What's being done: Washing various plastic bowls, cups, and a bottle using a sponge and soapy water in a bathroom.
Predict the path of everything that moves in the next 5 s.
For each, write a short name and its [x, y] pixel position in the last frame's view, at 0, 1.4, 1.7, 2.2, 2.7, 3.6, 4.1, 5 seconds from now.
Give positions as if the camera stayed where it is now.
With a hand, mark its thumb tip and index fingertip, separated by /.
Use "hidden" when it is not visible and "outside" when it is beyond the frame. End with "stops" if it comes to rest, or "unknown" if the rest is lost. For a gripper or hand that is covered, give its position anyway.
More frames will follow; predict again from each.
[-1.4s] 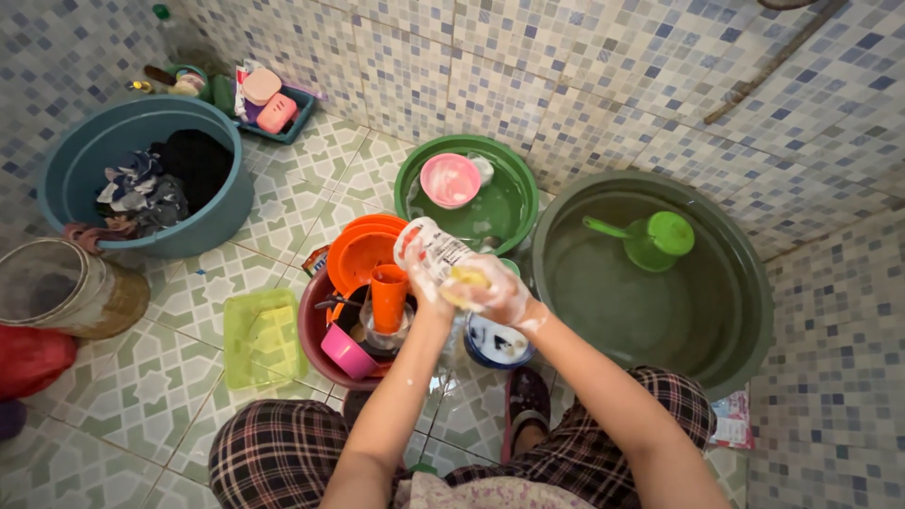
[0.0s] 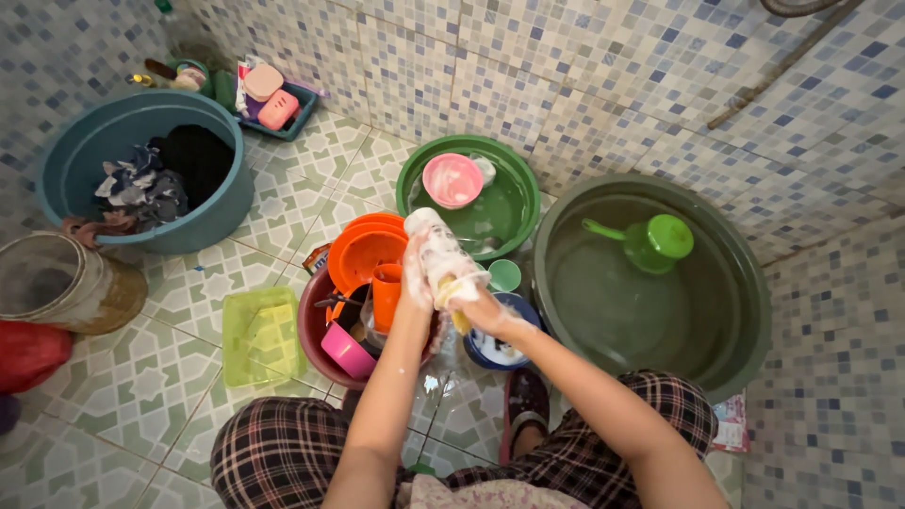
clear printed plastic cup: [441, 254] [464, 278] [463, 279] [471, 281] [471, 276] [467, 281] [473, 280] [436, 259]
yellow sponge: [455, 304] hidden hidden hidden hidden hidden hidden [492, 289]
left hand: [424, 231]/[436, 229] [445, 244]/[447, 240] [433, 240]/[457, 237] [457, 244]/[449, 236] [451, 239]/[463, 239] [443, 240]/[463, 243] [456, 242]/[448, 235] [424, 226]/[419, 220]
right hand: [447, 308]/[439, 301] [448, 280]/[443, 256] [448, 279]/[444, 256] [451, 274]/[442, 256] [458, 271]/[457, 251] [505, 287]/[498, 263] [458, 278]/[449, 252] [483, 279]/[482, 272]

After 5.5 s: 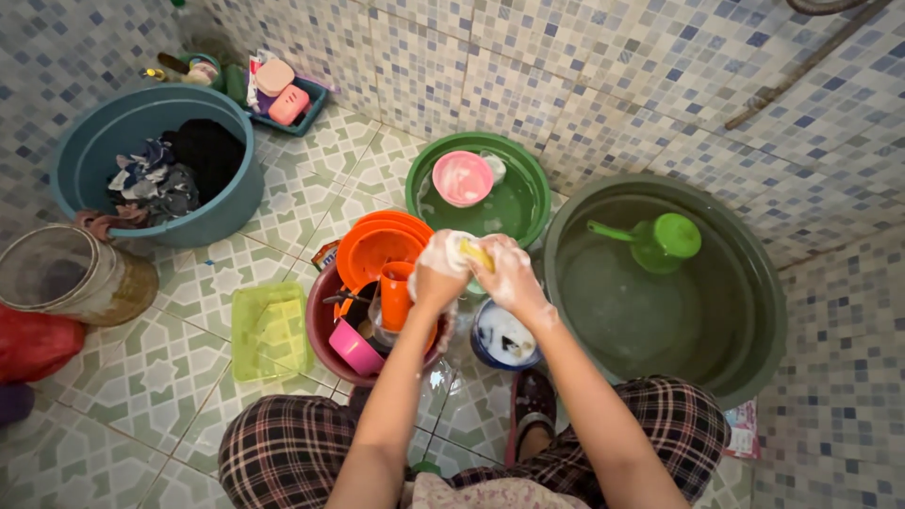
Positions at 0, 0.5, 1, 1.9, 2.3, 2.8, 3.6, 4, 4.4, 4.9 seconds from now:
clear printed plastic cup: [452, 260] [460, 257] [474, 262] [481, 259] [487, 259] [457, 249] [481, 264] [493, 272] [469, 256] [492, 286]
yellow sponge: [475, 254] [488, 252] [493, 249] [506, 243] [516, 227] [493, 259] [511, 244] [523, 243] [483, 276] [518, 282]
left hand: [478, 259]/[461, 235] [484, 260]/[468, 240] [500, 268]/[480, 242] [505, 262]/[483, 236] [505, 258]/[485, 235] [471, 239]/[445, 226] [474, 238]/[466, 225] [478, 238]/[476, 228] [469, 236]/[462, 231] [488, 246]/[481, 219]
right hand: [476, 257]/[482, 242] [490, 260]/[486, 244] [494, 260]/[494, 242] [502, 255]/[504, 238] [520, 235]/[519, 227] [484, 261]/[491, 243] [506, 244]/[513, 232] [496, 259]/[518, 230] [479, 280]/[489, 255] [507, 253]/[489, 250]

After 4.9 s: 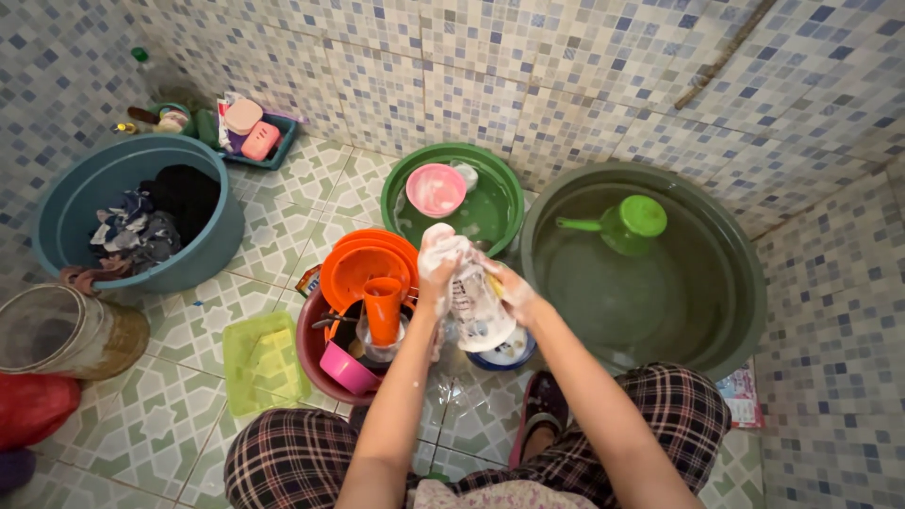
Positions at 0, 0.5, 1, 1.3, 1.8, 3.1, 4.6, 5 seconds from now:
clear printed plastic cup: [468, 293] [470, 266] [431, 261] [445, 261] [461, 244] [460, 194] stops
yellow sponge: [496, 286] [495, 239] [479, 258] [494, 266] [497, 246] [502, 265] [489, 324] [485, 331]
tall orange plastic cup: [382, 310] [382, 310] [382, 310] [382, 310] [382, 310] [382, 310] [356, 297] [347, 285]
left hand: [460, 254]/[450, 230] [478, 259]/[463, 250] [437, 257]/[409, 244] [445, 259]/[425, 245] [457, 340]/[451, 334] [422, 331]/[421, 325] [369, 288]/[354, 267] [370, 296]/[323, 277]
right hand: [482, 260]/[464, 258] [485, 244]/[501, 229] [467, 263]/[481, 249] [486, 262]/[489, 253] [485, 246]/[506, 235] [495, 269]/[504, 250] [485, 327]/[495, 309] [481, 336]/[491, 320]

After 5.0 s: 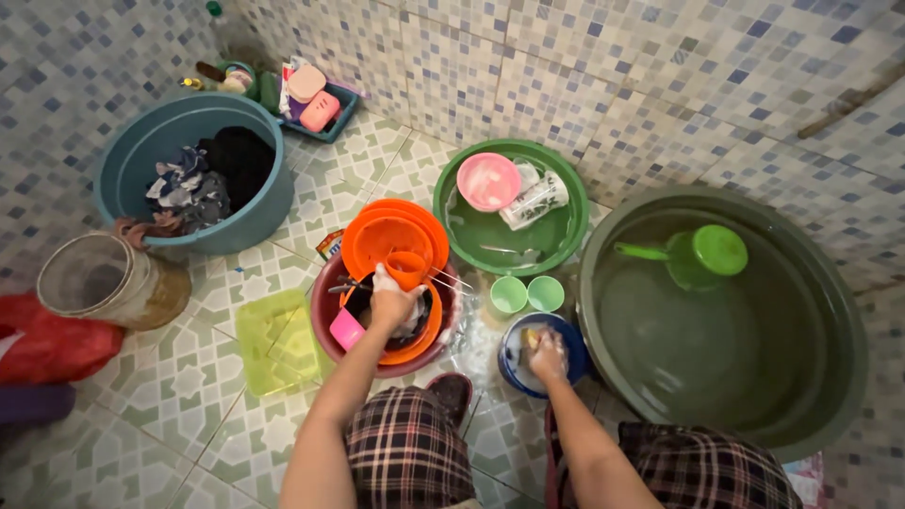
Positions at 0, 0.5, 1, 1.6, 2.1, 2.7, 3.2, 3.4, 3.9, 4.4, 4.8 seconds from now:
yellow sponge: [532, 339] [521, 356] [528, 354] [521, 279] [530, 227] [509, 239] [513, 235] [551, 222] [570, 213] [492, 279] hidden
tall orange plastic cup: [404, 273] [435, 268] [410, 285] [446, 258] [512, 258] [510, 298] [507, 300] [518, 286] [531, 271] [479, 262] [496, 269]
left hand: [424, 287]/[380, 260] [440, 300]/[421, 252] [401, 266]/[411, 265] [464, 235]/[473, 241] [508, 214]/[531, 215] [536, 277]/[527, 252] [548, 279]/[498, 234] [534, 274]/[522, 249] [529, 267]/[544, 257] [451, 243]/[469, 232] [485, 245]/[496, 245]
right hand: [527, 345]/[539, 330] [520, 359]/[515, 344] [522, 360]/[523, 338] [524, 285]/[510, 278] [519, 230]/[516, 222] [504, 241]/[511, 240] [503, 245]/[517, 232] [530, 235]/[527, 232] [548, 216]/[561, 211] [479, 288]/[487, 270] [480, 282]/[481, 267]

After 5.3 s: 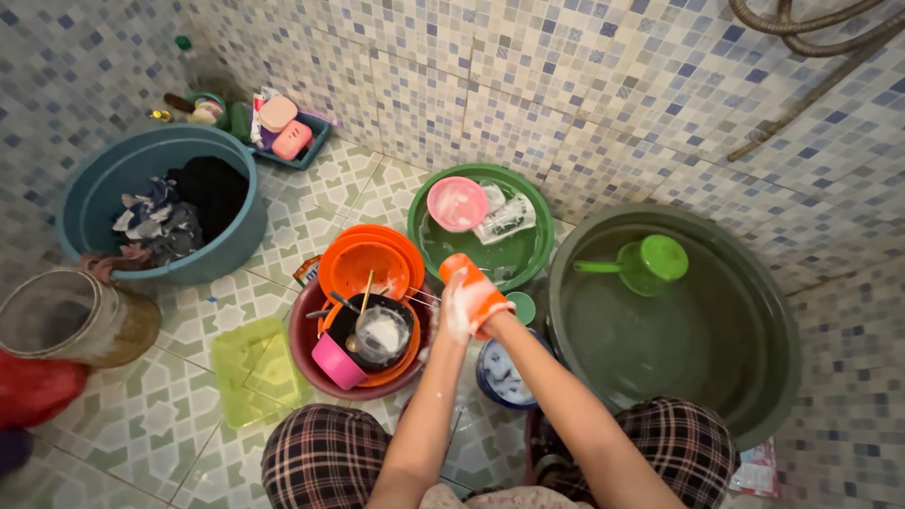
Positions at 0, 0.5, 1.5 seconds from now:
tall orange plastic cup: [474, 293] [475, 281] [462, 273]
left hand: [463, 270]/[476, 269] [464, 268]/[477, 265] [452, 257]/[458, 251]

